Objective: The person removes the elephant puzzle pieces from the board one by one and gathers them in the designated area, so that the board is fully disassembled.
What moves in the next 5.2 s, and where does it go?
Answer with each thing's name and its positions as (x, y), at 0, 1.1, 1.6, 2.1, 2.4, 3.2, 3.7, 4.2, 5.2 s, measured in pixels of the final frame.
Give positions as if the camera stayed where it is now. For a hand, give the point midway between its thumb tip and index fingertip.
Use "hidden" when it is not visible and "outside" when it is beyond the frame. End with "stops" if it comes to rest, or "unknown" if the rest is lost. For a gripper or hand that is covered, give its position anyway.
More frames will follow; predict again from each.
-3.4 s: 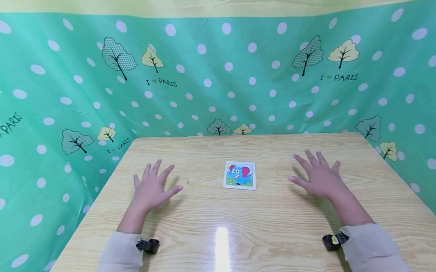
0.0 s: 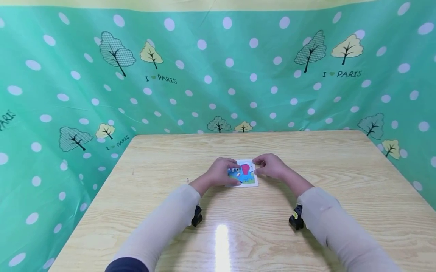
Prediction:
white and pink corner puzzle piece: (250, 165) (250, 165) (250, 164) (249, 164) (249, 164) (248, 164) (248, 163) (250, 158) (257, 159)
right hand: (252, 167) (251, 166) (250, 167) (251, 164) (250, 163) (249, 162) (250, 161) (251, 158) (257, 157)

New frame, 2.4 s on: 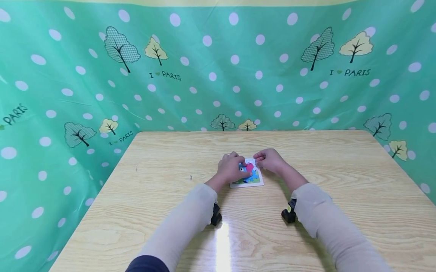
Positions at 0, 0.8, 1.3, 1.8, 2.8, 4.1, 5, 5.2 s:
white and pink corner puzzle piece: (253, 163) (252, 162) (252, 162) (254, 157) (261, 158) (277, 157) stops
left hand: (247, 172) (246, 169) (247, 169) (246, 169) (245, 168) (237, 172) stops
right hand: (254, 161) (253, 161) (254, 160) (255, 157) (261, 156) (278, 157) stops

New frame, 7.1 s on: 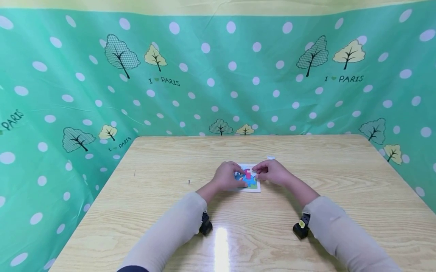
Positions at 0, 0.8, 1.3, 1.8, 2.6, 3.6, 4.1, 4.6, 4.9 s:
pink, white and blue edge puzzle piece: (253, 177) (253, 177) (253, 176) (253, 174) (260, 171) (278, 162) (287, 159) stops
right hand: (253, 174) (253, 176) (253, 175) (253, 173) (261, 169) (281, 162) (290, 160) stops

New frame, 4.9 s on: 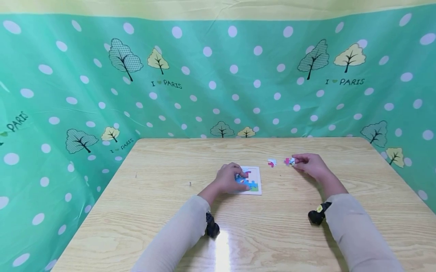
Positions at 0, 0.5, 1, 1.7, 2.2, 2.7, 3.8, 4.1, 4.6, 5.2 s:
right hand: (293, 162) (292, 162) (290, 160) (282, 164) (273, 169) (261, 178) (253, 186) stops

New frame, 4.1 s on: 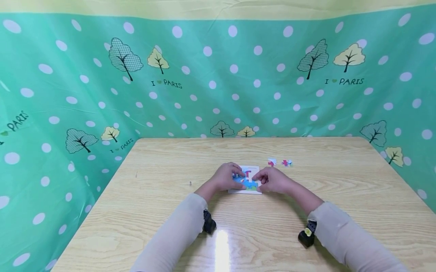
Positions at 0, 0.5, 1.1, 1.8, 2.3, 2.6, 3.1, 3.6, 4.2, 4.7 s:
blue and green corner puzzle piece: (253, 186) (253, 186) (253, 185) (254, 184) (258, 182) (262, 181) (270, 180) (282, 177) (299, 170) (306, 165)
right hand: (253, 186) (254, 186) (254, 185) (253, 183) (258, 179) (262, 178) (270, 176) (282, 173) (299, 165) (308, 161)

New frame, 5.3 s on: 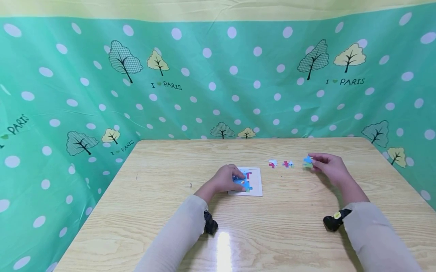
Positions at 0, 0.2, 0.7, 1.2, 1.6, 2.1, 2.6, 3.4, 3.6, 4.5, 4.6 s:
left hand: (244, 186) (244, 186) (244, 186) (244, 185) (244, 186) (243, 186) (242, 183) (240, 178) stops
right hand: (311, 158) (309, 159) (307, 162) (306, 160) (300, 160) (289, 162) (273, 163) (252, 171) (250, 172) stops

